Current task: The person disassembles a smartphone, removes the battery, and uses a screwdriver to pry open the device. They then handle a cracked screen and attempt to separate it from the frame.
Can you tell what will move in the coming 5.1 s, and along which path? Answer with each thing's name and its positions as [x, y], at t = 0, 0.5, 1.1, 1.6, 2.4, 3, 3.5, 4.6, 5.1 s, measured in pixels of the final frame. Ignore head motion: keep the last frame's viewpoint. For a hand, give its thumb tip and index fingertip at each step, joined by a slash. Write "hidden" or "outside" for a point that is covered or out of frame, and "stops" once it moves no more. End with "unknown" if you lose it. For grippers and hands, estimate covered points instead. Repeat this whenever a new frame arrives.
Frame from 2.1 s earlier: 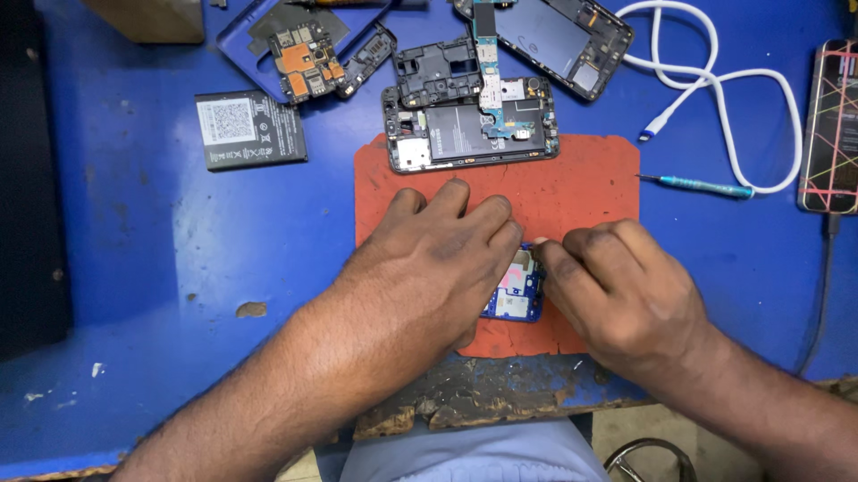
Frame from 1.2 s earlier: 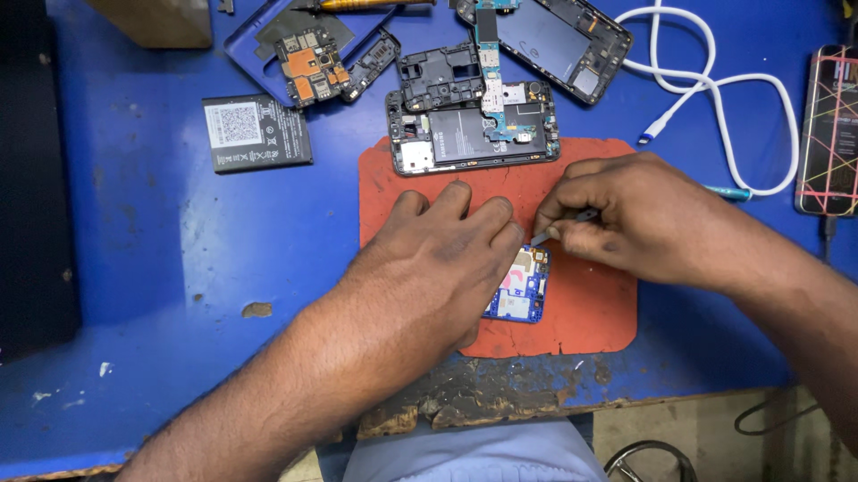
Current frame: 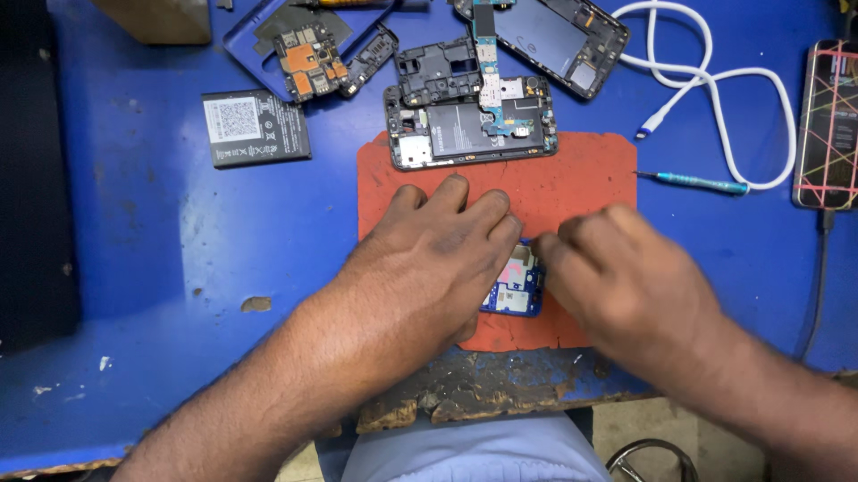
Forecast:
blue smartphone with cracked screen: [509, 280] [513, 278] [514, 284] [512, 284] [512, 284] [515, 287] [509, 262] [501, 277] [501, 279]
thin metal blade: [546, 231] [546, 232] [549, 243] [552, 247] [573, 251] [602, 251] [570, 280] stops
teal precision screwdriver: [697, 182] [697, 182] [697, 182] [697, 182] [697, 182] [697, 182] [687, 180] [634, 245] [621, 260]
left hand: [457, 290]/[485, 247] [464, 310]/[491, 244] [459, 301]/[491, 251] [458, 309]/[493, 250] [474, 302]/[539, 252] [493, 331]/[544, 244] [484, 305]/[536, 208] [484, 322]/[529, 230] [485, 326]/[531, 232]
right hand: [560, 270]/[548, 240] [553, 229]/[538, 222] [561, 230]/[539, 230] [561, 244]/[546, 238] [610, 244]/[581, 241] [612, 249]/[610, 241] [675, 197]/[678, 184] [590, 262]/[596, 251] [570, 272]/[584, 255]

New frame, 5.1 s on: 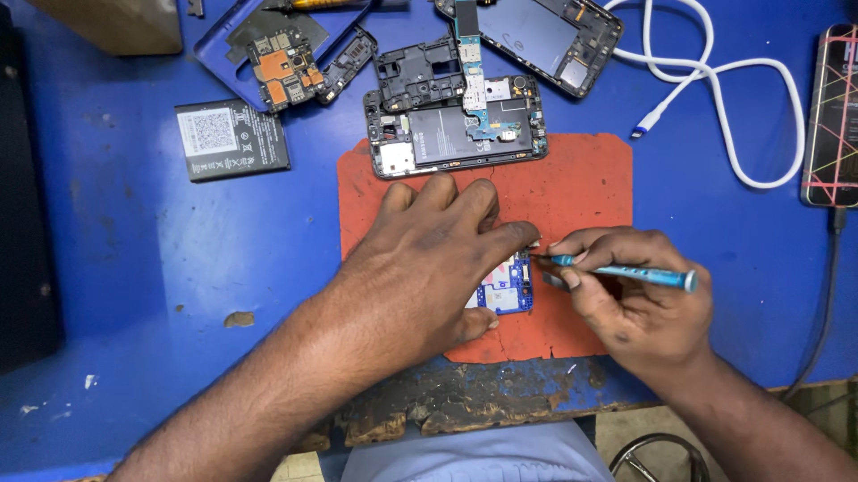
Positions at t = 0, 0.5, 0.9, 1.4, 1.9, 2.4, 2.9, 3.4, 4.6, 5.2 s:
blue smartphone with cracked screen: [499, 284] [498, 284] [495, 284] [500, 280] [500, 282] [460, 280] [462, 282] [459, 282] [446, 279] [443, 280]
teal precision screwdriver: [622, 270] [622, 245] [620, 245] [609, 294] [576, 330] [603, 304] [612, 291] [615, 288] [608, 280] [636, 249]
left hand: [483, 331]/[530, 235] [483, 334]/[524, 238] [488, 336]/[526, 231] [485, 333]/[492, 246] [486, 329]/[496, 245] [499, 251]/[502, 240] [493, 255]/[513, 240] [492, 257]/[512, 240] [503, 262]/[503, 257] [509, 259]/[510, 249]
right hand: [573, 275]/[587, 257] [582, 252]/[589, 238] [581, 251]/[590, 237] [560, 288]/[572, 274] [538, 307]/[548, 296] [558, 281]/[572, 276] [559, 281]/[573, 270] [558, 284]/[576, 271] [556, 272]/[567, 258] [569, 249]/[589, 235]

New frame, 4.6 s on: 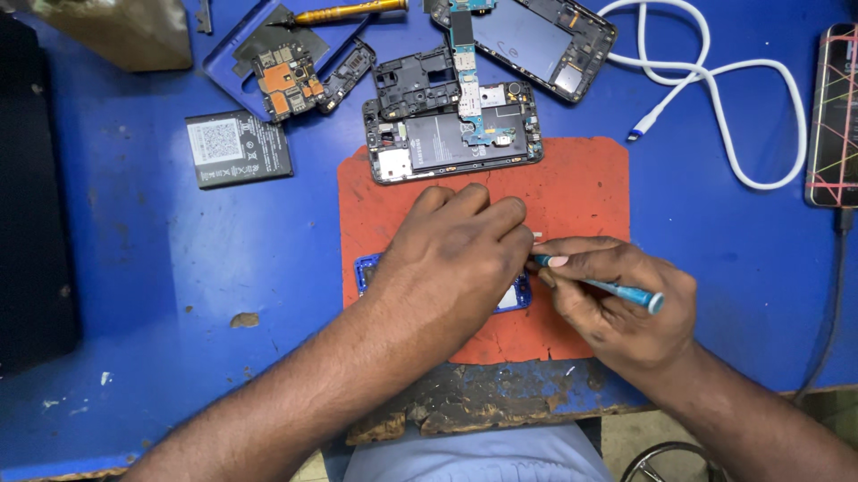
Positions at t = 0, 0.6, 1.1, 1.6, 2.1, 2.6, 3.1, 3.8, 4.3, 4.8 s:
blue smartphone with cracked screen: [449, 283] [446, 283] [477, 283] [440, 281] [440, 281] [440, 281] [440, 281] [481, 238] [476, 215] [482, 227]
teal precision screwdriver: [599, 283] [626, 252] [627, 255] [624, 268] [626, 271] [630, 276] [673, 267] [621, 224] [654, 152] [654, 152]
left hand: [503, 266]/[502, 261] [509, 263]/[509, 253] [506, 242]/[500, 222] [291, 71]/[300, 36] [393, 88]/[352, 93] [248, 31]/[248, 24] [383, 150]/[382, 103] [504, 305]/[515, 188] [439, 125]/[535, 96] [431, 123]/[550, 116]
right hand: [557, 277]/[568, 263] [570, 254]/[590, 240] [569, 256]/[583, 241] [574, 255]/[585, 244] [575, 250]/[600, 239] [578, 245]/[604, 237] [607, 229]/[640, 220] [611, 221]/[627, 201] [568, 306]/[584, 296] [592, 301]/[602, 296]

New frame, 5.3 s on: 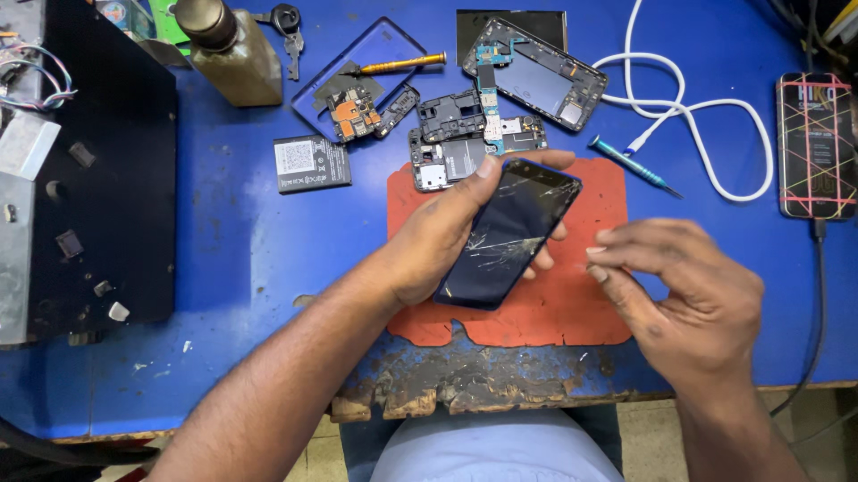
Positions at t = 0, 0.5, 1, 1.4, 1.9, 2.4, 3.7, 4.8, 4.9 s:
blue smartphone with cracked screen: [507, 234] [504, 245] [505, 247] [510, 251] [528, 263] [534, 270] [524, 273] stops
thin metal blade: [590, 265] hidden hidden hidden [562, 220] [562, 234] hidden hidden hidden
left hand: [487, 153]/[561, 157] [498, 169]/[564, 186] [498, 176]/[560, 187] [503, 185]/[547, 239] [526, 210]/[581, 225] [536, 226]/[587, 234] [530, 231]/[595, 222] stops
right hand: [598, 260]/[601, 244] [561, 186]/[564, 174] [558, 193]/[550, 174] [560, 199]/[555, 182] [601, 226]/[580, 203] [608, 250]/[580, 224] [586, 232]/[590, 220] [593, 233]/[596, 223] [593, 235]/[596, 225]

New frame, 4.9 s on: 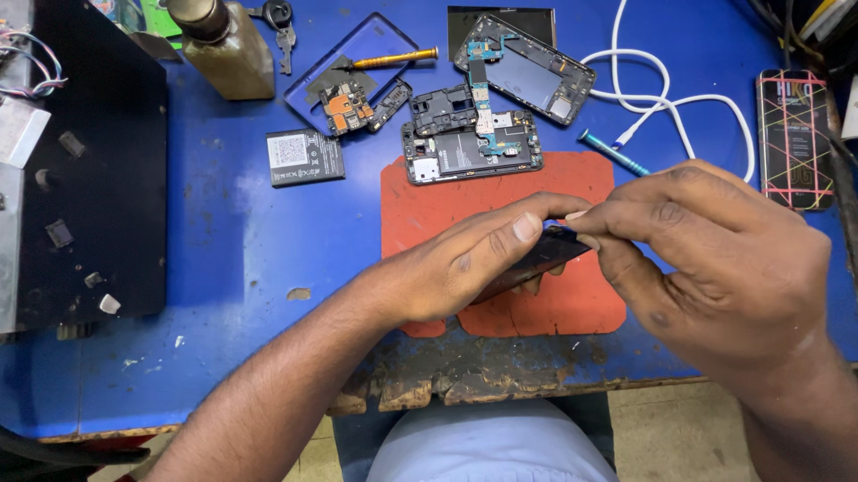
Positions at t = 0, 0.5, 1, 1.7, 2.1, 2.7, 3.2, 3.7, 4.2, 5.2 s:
blue smartphone with cracked screen: [526, 261] [529, 263] [530, 268] [548, 269] [534, 282] [493, 268] [484, 274] stops
left hand: [529, 218]/[588, 213] [534, 223]/[589, 222] [530, 225]/[584, 232] [549, 248]/[600, 238] [580, 335]/[597, 237] [507, 286]/[534, 246] [536, 303]/[531, 269] [532, 302]/[541, 281] [538, 301]/[553, 283] [545, 301]/[534, 288]
right hand: [592, 223]/[595, 211] [591, 237]/[573, 214] [591, 250]/[566, 221] [604, 276]/[571, 252] [605, 288]/[595, 273] [584, 292]/[581, 276] [579, 291]/[580, 284] [574, 289]/[587, 287] [578, 286]/[589, 284] [592, 293]/[598, 274]

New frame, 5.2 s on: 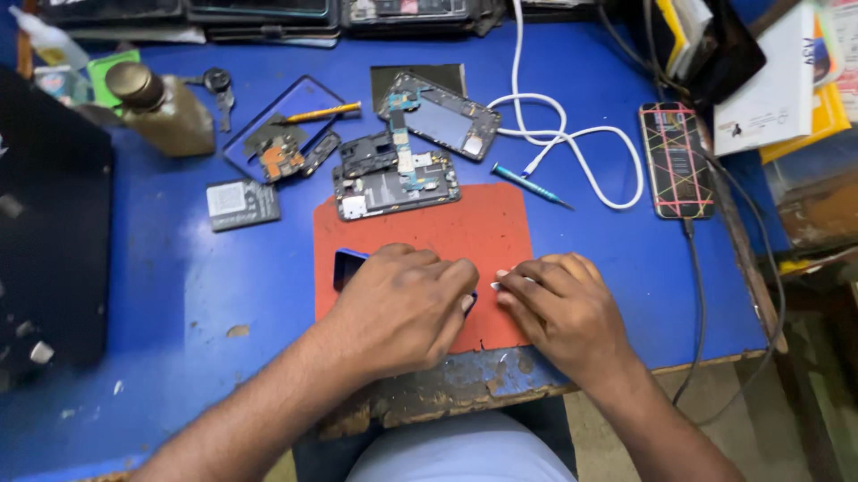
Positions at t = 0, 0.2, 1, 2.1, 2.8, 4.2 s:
thin metal blade: [501, 285] [516, 272] [516, 272] [516, 272] hidden hidden
thin black plastic sheet: hidden hidden hidden [528, 301] [517, 288] [488, 269]
left hand: [461, 305]/[449, 294] [461, 309]/[457, 296] [458, 308]/[458, 287] [463, 297]/[457, 283] [405, 255]/[393, 255] [405, 238]/[394, 253]
right hand: [508, 295]/[510, 277] [641, 203]/[640, 200] [741, 92]/[752, 85] [509, 289]/[503, 255] [488, 291]/[488, 260] [470, 276]/[468, 262]

